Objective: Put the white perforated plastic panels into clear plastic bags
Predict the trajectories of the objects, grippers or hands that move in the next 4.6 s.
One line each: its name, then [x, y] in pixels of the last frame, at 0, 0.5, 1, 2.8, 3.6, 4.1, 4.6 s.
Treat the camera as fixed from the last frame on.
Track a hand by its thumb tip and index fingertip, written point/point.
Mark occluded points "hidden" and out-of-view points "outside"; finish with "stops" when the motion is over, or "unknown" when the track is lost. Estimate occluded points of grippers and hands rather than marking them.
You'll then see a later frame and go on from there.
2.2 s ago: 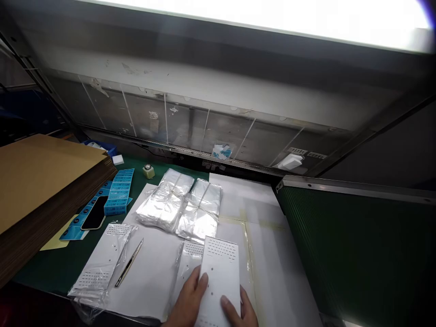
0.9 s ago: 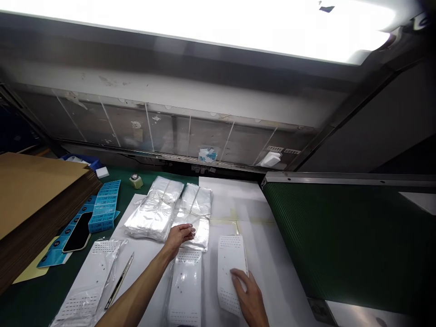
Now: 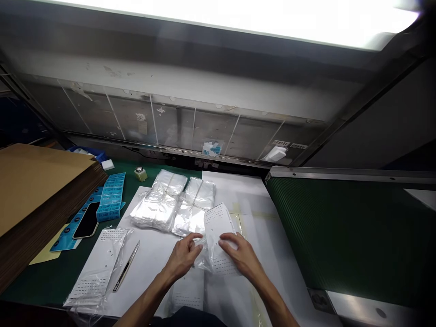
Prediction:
white perforated panel pair: [221, 238] [220, 256] [218, 279] [230, 264] [191, 276] stops
clear plastic bag: [204, 252] [227, 236] [214, 230] [230, 267] [191, 276] stops
left hand: [203, 246]/[203, 238] [208, 233]/[212, 228] [199, 237]/[203, 231] unknown

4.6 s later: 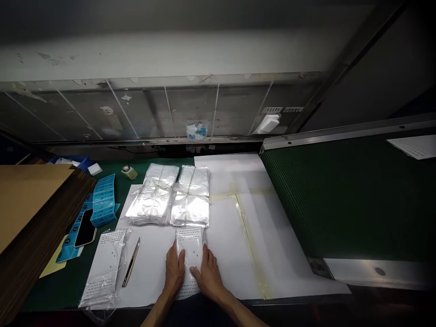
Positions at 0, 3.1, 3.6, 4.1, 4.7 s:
white perforated panel pair: [190, 261] hidden hidden [132, 267] [132, 267]
clear plastic bag: [190, 261] hidden hidden [132, 267] [132, 267]
white perforated panel: hidden outside hidden hidden [216, 258]
white perforated panel: hidden [414, 147] hidden hidden [165, 276]
right hand: [196, 268]/[206, 246] outside unknown

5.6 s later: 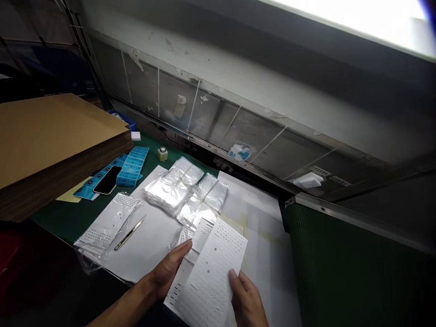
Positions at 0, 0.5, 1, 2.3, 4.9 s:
white perforated panel: [215, 275] [199, 279] [237, 277] [234, 281] hidden
white perforated panel: [187, 268] [197, 281] [248, 274] [236, 283] hidden
clear plastic bag: hidden hidden [200, 219] [204, 219] [235, 246]
left hand: [192, 243]/[203, 237] [196, 260]/[202, 246] [202, 224]/[203, 225] [209, 210]/[208, 213] [200, 264]/[204, 250]
right hand: [231, 267]/[221, 262] [216, 273]/[220, 264] [240, 279]/[247, 277] [245, 279]/[259, 273] unknown

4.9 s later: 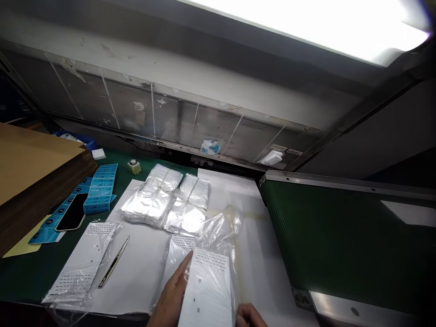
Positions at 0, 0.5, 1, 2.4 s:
white perforated panel: hidden outside [256, 269] [179, 272]
white perforated panel: hidden hidden [256, 271] [179, 273]
clear plastic bag: [219, 238] [298, 320] [251, 275] [178, 272]
left hand: [188, 269]/[191, 253] [276, 266]/[297, 294] [223, 290]/[239, 304] [178, 254]/[173, 241]

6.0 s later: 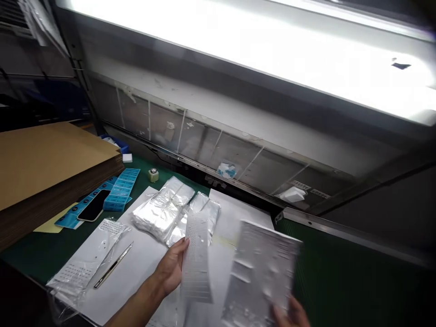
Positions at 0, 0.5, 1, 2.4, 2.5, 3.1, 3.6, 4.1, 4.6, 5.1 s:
white perforated panel: hidden [181, 294] [196, 282] [224, 308] [224, 315] [225, 314] [223, 259] [219, 262] [218, 268] [216, 272]
white perforated panel: [197, 258] [193, 269] [188, 282] [222, 308] [224, 315] [225, 314] [223, 259] [219, 262] [218, 268] [216, 272]
clear plastic bag: hidden hidden hidden [194, 239] [194, 238] [197, 237] [216, 266] [210, 280] [210, 276] [205, 282]

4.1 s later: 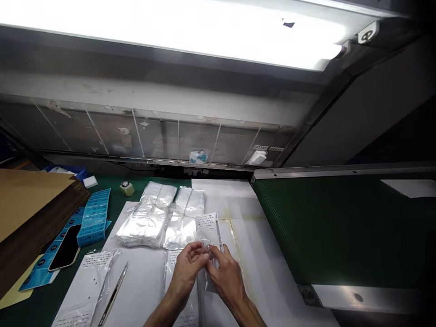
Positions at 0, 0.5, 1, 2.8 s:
white perforated panel: [209, 241] [209, 245] [208, 249] [203, 287]
white perforated panel: [209, 241] [209, 245] [208, 249] [203, 287]
clear plastic bag: [204, 259] [203, 256] [200, 263] [195, 219]
left hand: [206, 251]/[204, 245] [201, 254]/[204, 257] [197, 256]/[197, 256] [180, 241]/[186, 233]
right hand: [208, 255]/[206, 248] [208, 258]/[205, 256] [205, 263]/[203, 257] [217, 286]/[226, 266]

